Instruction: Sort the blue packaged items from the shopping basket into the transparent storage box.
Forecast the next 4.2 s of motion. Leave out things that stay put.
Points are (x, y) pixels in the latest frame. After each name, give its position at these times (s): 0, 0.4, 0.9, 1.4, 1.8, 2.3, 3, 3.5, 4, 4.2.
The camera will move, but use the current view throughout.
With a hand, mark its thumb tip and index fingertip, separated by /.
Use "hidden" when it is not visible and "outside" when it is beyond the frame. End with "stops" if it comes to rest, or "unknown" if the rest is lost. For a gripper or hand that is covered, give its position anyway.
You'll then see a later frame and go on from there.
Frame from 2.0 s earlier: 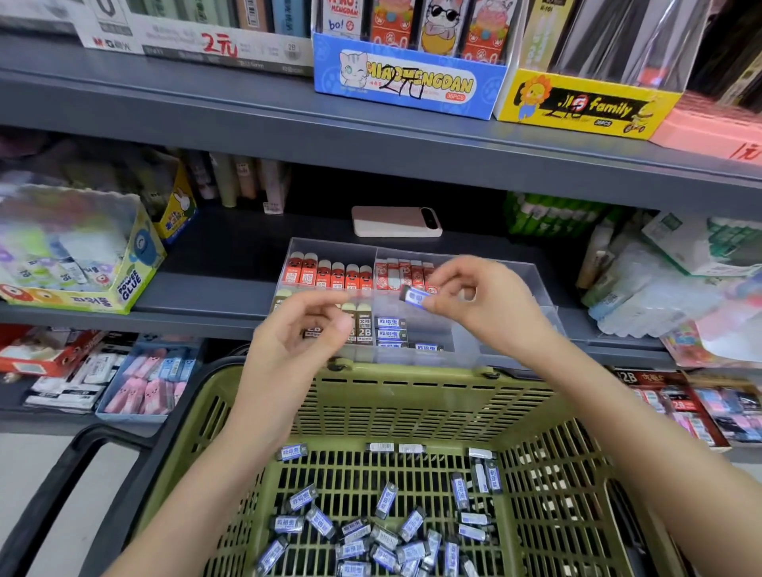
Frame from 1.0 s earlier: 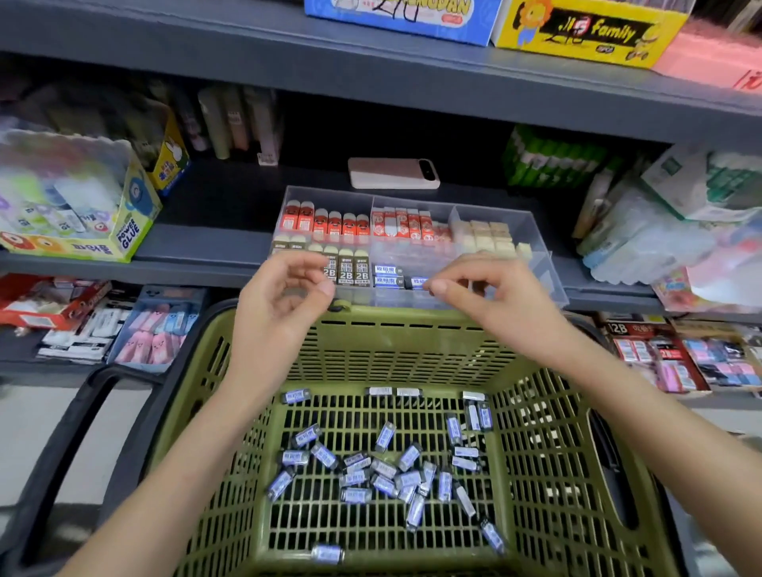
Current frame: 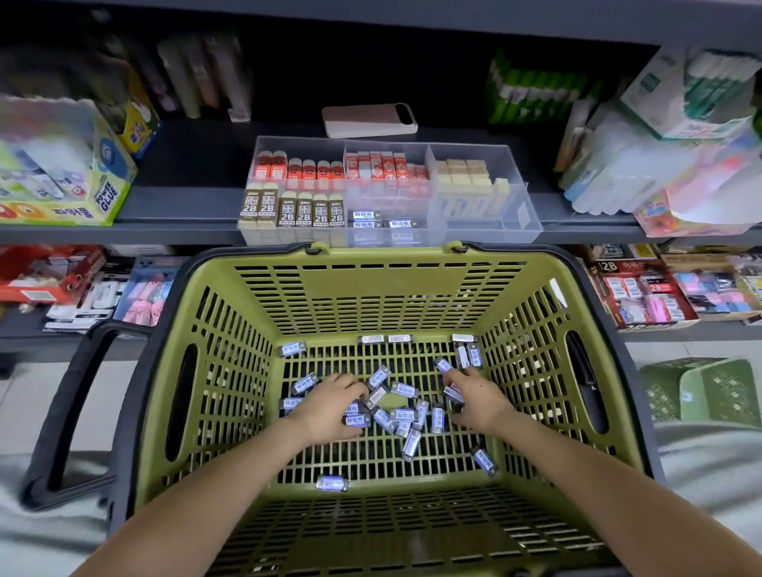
bunch of blue packaged erasers: (355, 414) (365, 375) (345, 366) (328, 324) (292, 207) (261, 170) (268, 188) (295, 196) (310, 193) (306, 195)
blue packaged eraser: hidden hidden hidden (400, 357) (407, 197) (392, 210) stops
blue packaged eraser: hidden hidden hidden hidden hidden hidden hidden (333, 209) (396, 174) (416, 186)
left hand: (363, 428)/(368, 385) (372, 365)/(384, 362) (361, 332)/(373, 349) (350, 291)/(362, 308) (310, 170)/(331, 192) (288, 141)/(308, 158) (294, 158)/(316, 175) (323, 159)/(354, 187) (339, 173)/(372, 186) (337, 178)/(365, 188)
right hand: (456, 415)/(443, 382) (397, 380)/(402, 339) (397, 366)/(403, 357) (397, 362)/(391, 352) (406, 184)/(432, 179) (396, 191)/(408, 202) (399, 195)/(420, 217) (330, 201)/(324, 182) (394, 172)/(386, 154) (416, 180)/(413, 157)

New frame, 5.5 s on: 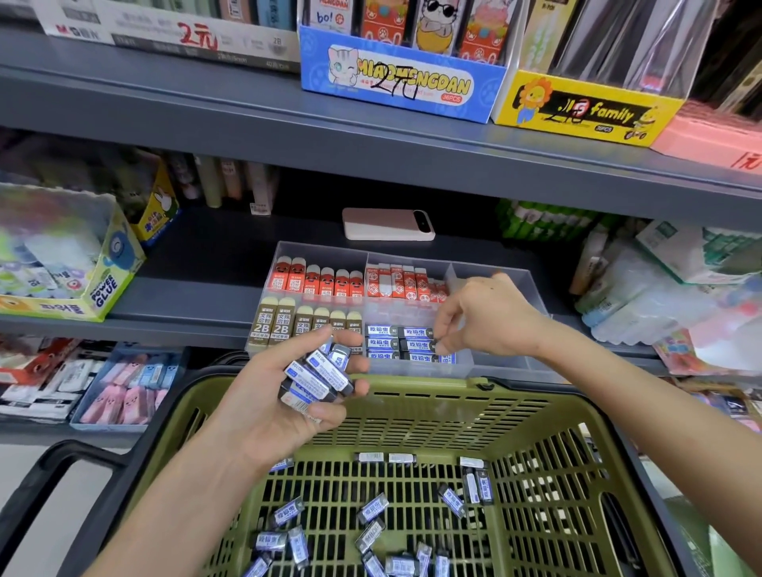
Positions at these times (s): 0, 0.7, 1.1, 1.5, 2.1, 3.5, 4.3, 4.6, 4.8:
bunch of blue packaged erasers: (316, 378) (312, 378) (309, 378) (310, 378) (309, 380) (296, 353) (307, 357) (291, 358) (289, 358)
blue packaged eraser: hidden hidden hidden hidden hidden hidden (327, 343) (396, 321) (379, 344)
left hand: (336, 335)/(369, 348) (350, 340)/(366, 347) (331, 336)/(362, 349) (330, 338)/(362, 351) (331, 338)/(361, 353) (297, 306)/(342, 326) (305, 314)/(347, 312) (303, 321)/(340, 318) (304, 328)/(327, 319)
right hand: (426, 344)/(432, 335) (423, 345)/(428, 338) (433, 336)/(435, 342) (433, 318)/(435, 339) (430, 329)/(426, 326) (384, 352)/(392, 350) (329, 327)/(332, 333) (391, 310)/(376, 305) (379, 345)/(383, 342)

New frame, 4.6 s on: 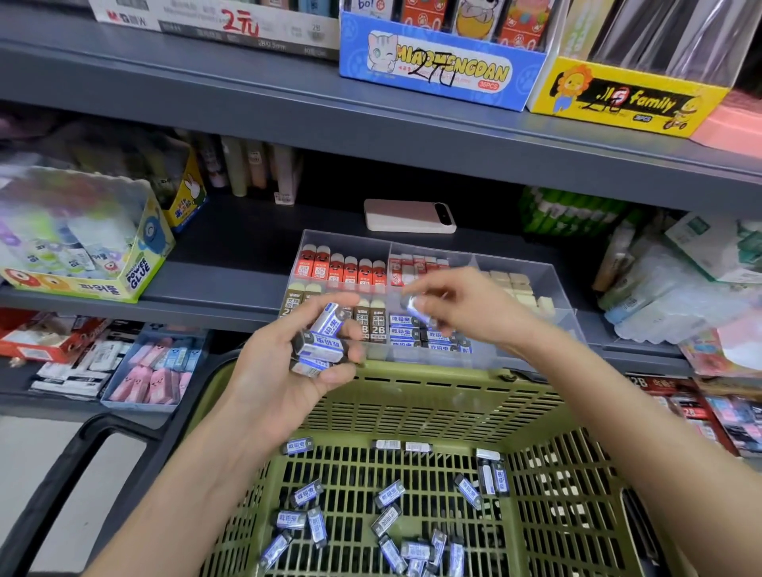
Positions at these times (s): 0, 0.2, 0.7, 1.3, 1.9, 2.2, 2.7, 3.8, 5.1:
bunch of blue packaged erasers: (319, 341) (317, 342) (324, 340) (317, 352) (318, 355) (316, 354) (315, 354) (337, 345) hidden
blue packaged eraser: (419, 310) (400, 333) (404, 339) (404, 339) hidden hidden hidden hidden hidden
blue packaged eraser: hidden hidden (336, 319) (418, 316) (403, 324) (413, 309) (402, 324) (403, 325) hidden
left hand: (331, 306)/(366, 305) (332, 312)/(353, 305) (338, 301)/(351, 319) (328, 297)/(358, 321) (330, 299)/(362, 322) (326, 298)/(360, 322) (325, 299)/(359, 323) (350, 349)/(369, 318) (366, 339)/(368, 307)
right hand: (415, 299)/(399, 294) (400, 334)/(405, 331) (393, 289)/(402, 315) (430, 308)/(432, 304) (407, 321)/(414, 330) (428, 302)/(431, 324) (414, 313)/(411, 329) (414, 315)/(422, 309) (409, 288)/(411, 313)

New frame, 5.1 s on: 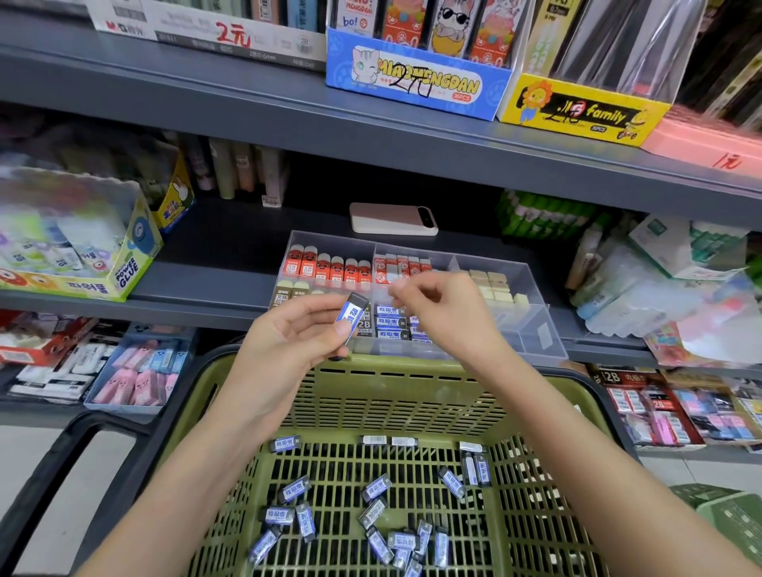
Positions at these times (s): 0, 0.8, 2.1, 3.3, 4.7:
blue packaged eraser: (351, 313) (416, 321) (427, 331) hidden hidden
bunch of blue packaged erasers: (376, 514) (376, 514) (376, 514) (386, 520) (347, 332)
blue packaged eraser: (451, 483) (451, 483) (451, 483) (443, 504) (441, 314)
left hand: (352, 329)/(354, 300) (381, 357)/(376, 335) (371, 350)/(370, 334) (387, 536)/(395, 495) (363, 314)/(363, 305)
right hand: (393, 284)/(394, 308) (412, 336)/(402, 333) (434, 315)/(439, 346) (431, 517)/(428, 495) (428, 310)/(442, 294)

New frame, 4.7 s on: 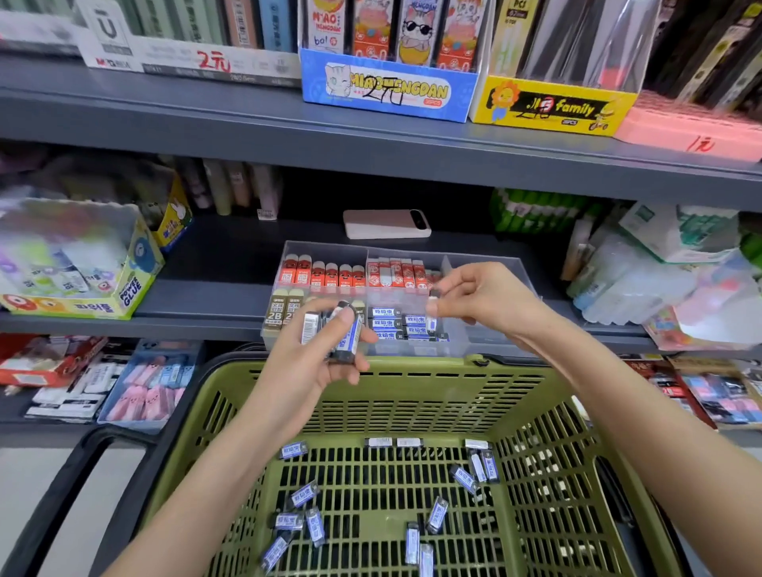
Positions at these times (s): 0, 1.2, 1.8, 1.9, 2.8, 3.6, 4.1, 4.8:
bunch of blue packaged erasers: (333, 332) (332, 331) (335, 332) (337, 334) (340, 340) (324, 342) stops
blue packaged eraser: hidden (348, 330) (426, 292) (420, 308) hidden hidden hidden hidden
blue packaged eraser: hidden hidden hidden hidden (365, 337) (415, 312) stops
left hand: (353, 315)/(355, 307) (345, 308)/(357, 308) (345, 312)/(356, 308) (349, 313)/(358, 308) (359, 319)/(364, 324) (355, 322)/(361, 327) (356, 322)/(359, 326) (347, 315)/(363, 332)
right hand: (420, 308)/(433, 293) (346, 329)/(353, 329) (422, 292)/(429, 275) (415, 307)/(428, 294) (361, 331)/(363, 332) (414, 299)/(423, 303) (429, 293)/(436, 299) (411, 287)/(418, 306)

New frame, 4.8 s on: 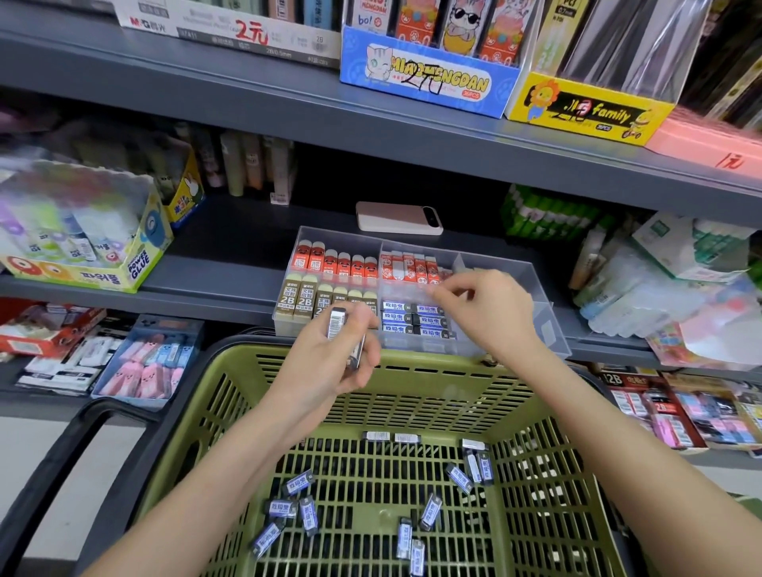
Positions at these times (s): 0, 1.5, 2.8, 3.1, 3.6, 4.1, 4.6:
bunch of blue packaged erasers: (281, 509) (281, 509) (281, 509) (281, 509) (289, 505) (297, 505) (364, 473)
blue packaged eraser: (458, 478) (458, 478) (458, 478) (458, 478) (459, 478) (432, 474) (408, 458)
left hand: (367, 303)/(378, 323) (420, 292)/(421, 301) (353, 310)/(344, 310) (347, 351)/(347, 352) (302, 525)/(317, 454) (309, 523)/(323, 466) (358, 448)/(377, 449)
right hand: (427, 282)/(431, 302) (435, 320)/(441, 307) (394, 315)/(408, 335) (448, 315)/(440, 341) (442, 500)/(455, 454) (431, 520)/(421, 478) (392, 474)/(393, 450)

